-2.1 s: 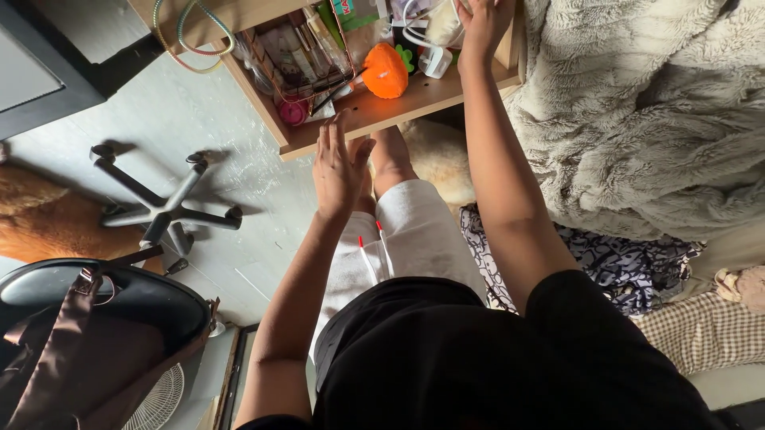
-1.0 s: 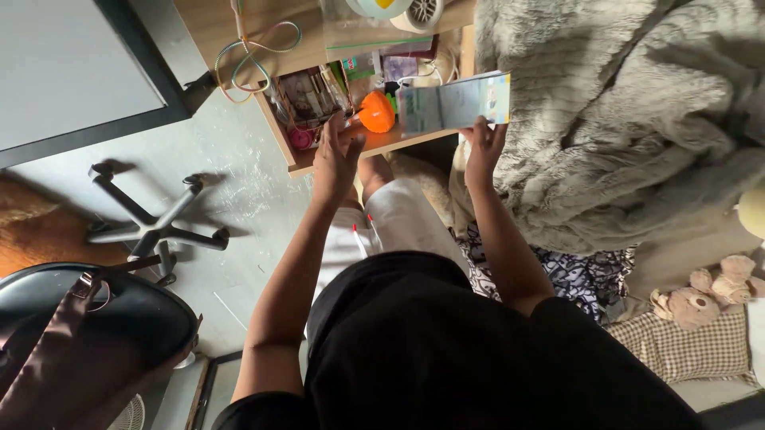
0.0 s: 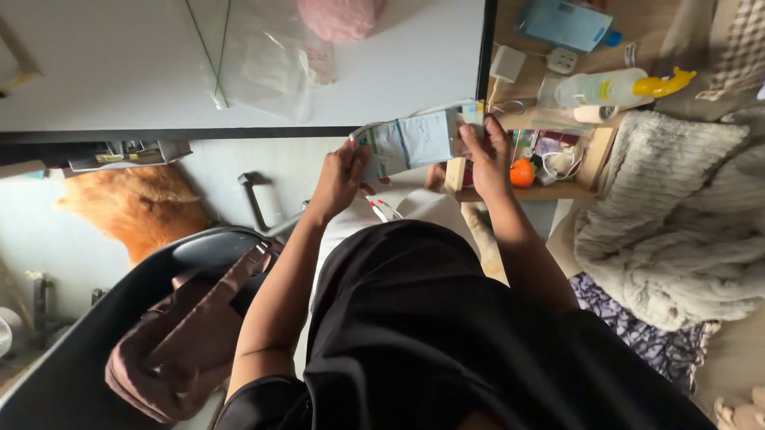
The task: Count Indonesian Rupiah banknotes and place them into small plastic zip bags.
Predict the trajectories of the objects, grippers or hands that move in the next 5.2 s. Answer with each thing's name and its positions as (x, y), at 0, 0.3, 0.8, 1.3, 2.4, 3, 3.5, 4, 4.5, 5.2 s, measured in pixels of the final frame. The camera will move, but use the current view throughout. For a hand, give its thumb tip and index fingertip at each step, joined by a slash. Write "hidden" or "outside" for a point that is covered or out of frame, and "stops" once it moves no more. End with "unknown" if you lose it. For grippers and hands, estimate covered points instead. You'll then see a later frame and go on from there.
banded bundle of banknotes: (418, 140) (340, 126) (353, 109) (327, 114) (424, 100) (459, 92) (512, 58) (506, 87) (496, 84) (245, 86)
clear zip bag with green seal: (273, 54) (273, 54) (273, 54) (227, 62) (304, 43) (495, 92) (493, 89) (485, 87) (485, 88) (442, 118)
left hand: (367, 149)/(371, 152) (301, 136)/(298, 124) (236, 92)/(200, 77) (175, 80)/(161, 77) (246, 79)/(259, 76) (445, 123)/(434, 80) (485, 81)/(479, 71) (483, 111)/(469, 101) (475, 106)/(460, 99) (257, 81)/(251, 86)
right hand: (466, 126)/(466, 125) (387, 119)/(393, 103) (401, 85)/(412, 66) (332, 90)/(321, 67) (321, 73)/(331, 68) (502, 133)/(533, 124) (519, 116)/(511, 114) (526, 109)/(503, 108) (527, 107)/(508, 105) (441, 102)/(445, 98)

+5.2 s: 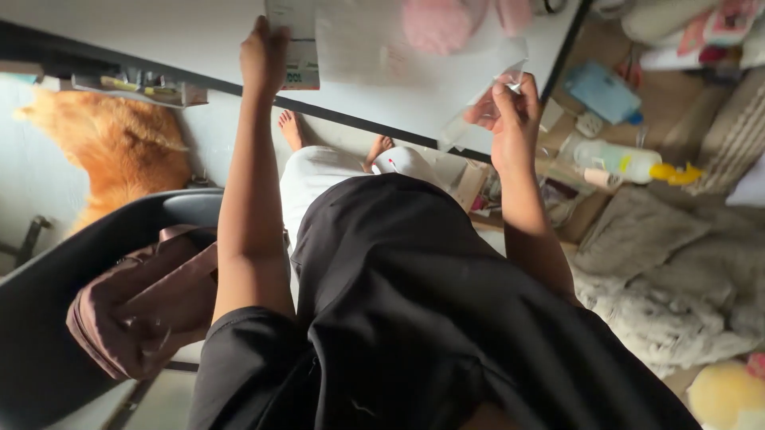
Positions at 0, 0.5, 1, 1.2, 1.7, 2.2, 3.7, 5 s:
banded bundle of banknotes: (294, 36) outside stops
clear zip bag with green seal: (484, 96) (307, 62) (261, 19) (269, 26) (272, 22) (281, 19) (268, 27) (265, 19)
left hand: (288, 26)/(278, 29) (152, 85)/(140, 69) (209, 111)/(194, 74) (198, 88)/(194, 83) (185, 70)/(180, 72) (182, 65)/(167, 63) (239, 106)/(213, 69) (200, 104)/(179, 81)
right hand: (503, 85)/(506, 81) (314, 72)/(298, 57) (268, 58)/(259, 68) (275, 38)/(276, 32) (306, 45)/(279, 39) (278, 43)/(292, 36) (256, 107)/(224, 71) (250, 88)/(232, 55)

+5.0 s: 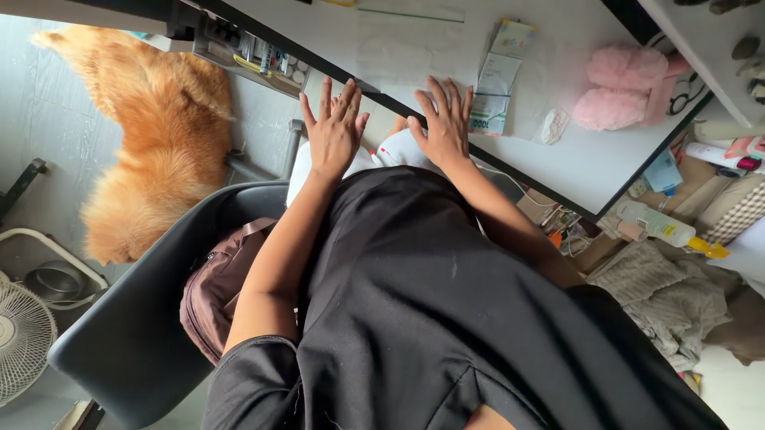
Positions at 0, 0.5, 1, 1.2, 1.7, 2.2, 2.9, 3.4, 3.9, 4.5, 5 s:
clear zip bag with green seal: (409, 54) (405, 44) (405, 44) (405, 44) (405, 44) (405, 44) (405, 44) (393, 48) stops
right hand: (412, 119)/(416, 89) (399, 83)/(418, 83) (399, 71)/(415, 73) (392, 62)/(405, 65) outside outside (448, 71)/(460, 58) (441, 73)/(444, 76) (436, 78)/(443, 82) stops

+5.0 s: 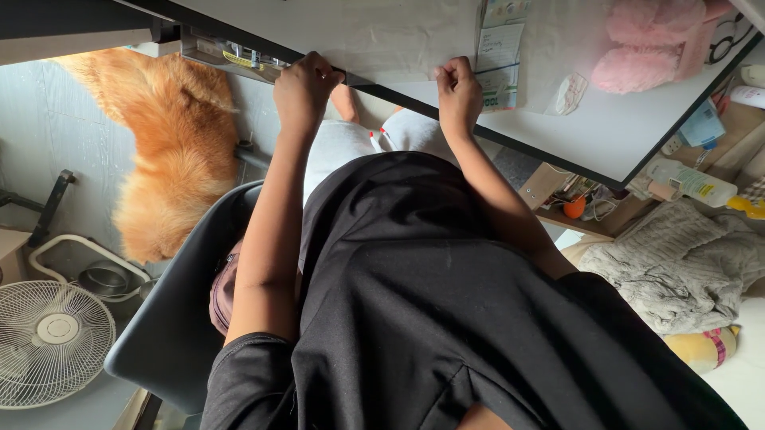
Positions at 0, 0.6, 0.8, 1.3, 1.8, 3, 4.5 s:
clear zip bag with green seal: (388, 39) (392, 40) (395, 39) (394, 52) (372, 54) stops
left hand: (340, 75)/(328, 72) (338, 74)/(325, 74) (338, 72)/(324, 74) (332, 86)/(324, 90) (311, 94)/(297, 93) (317, 90)/(321, 95) (320, 94)/(318, 95)
right hand: (437, 67)/(446, 71) (392, 99)/(391, 70) (367, 109)/(364, 68) (348, 99)/(343, 62) (348, 92)/(322, 69) stops

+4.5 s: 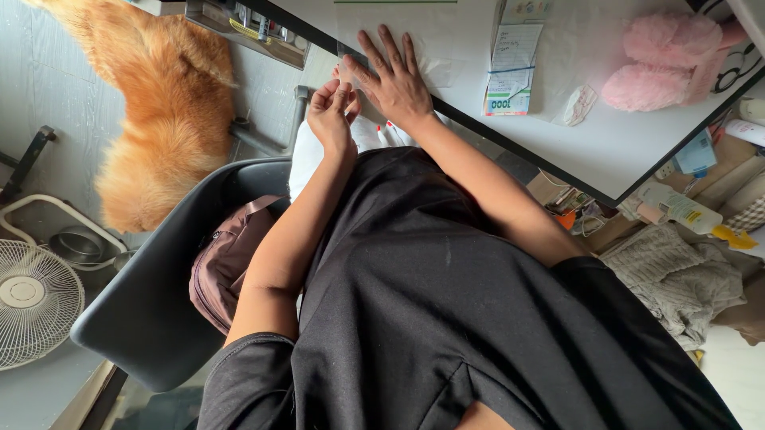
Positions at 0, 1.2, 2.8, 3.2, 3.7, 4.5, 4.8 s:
clear zip bag with green seal: (394, 45) (395, 46) (420, 52) (422, 42) stops
left hand: (342, 82)/(339, 82) (338, 80)/(345, 80) (387, 103)/(381, 52) (355, 70)/(321, 22) unknown
right hand: (365, 87)/(345, 57) (353, 96)/(348, 49) (423, 96)/(428, 57) (448, 99)/(466, 58) (468, 61)/(499, 10) (425, 69)/(428, 42) (367, 76)/(373, 54)

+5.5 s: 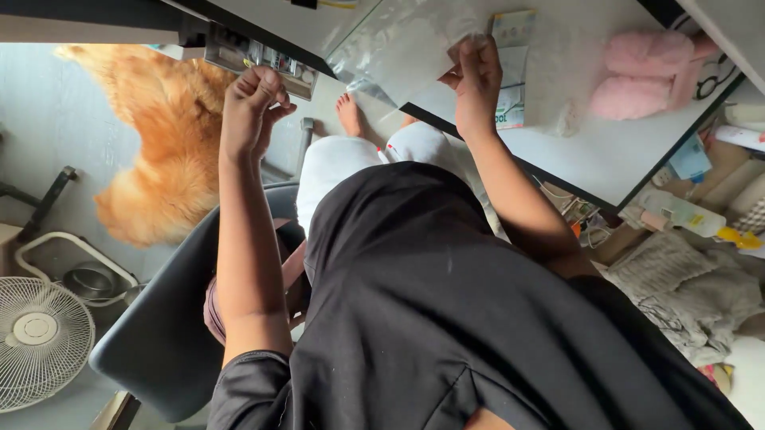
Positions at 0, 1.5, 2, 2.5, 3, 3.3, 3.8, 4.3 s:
clear zip bag with green seal: (400, 50) (399, 65) (395, 67) stops
left hand: (274, 72)/(279, 83) (370, 119)/(366, 112) (369, 117)/(348, 106) (372, 115)/(354, 108) (370, 116)/(359, 114) (364, 119)/(359, 117) (365, 122)/(364, 129) (367, 117)/(367, 120)
right hand: (459, 47)/(456, 50) (393, 95)/(392, 87) (392, 96)/(394, 94) (395, 95)/(395, 92) (392, 95)/(394, 89) stops

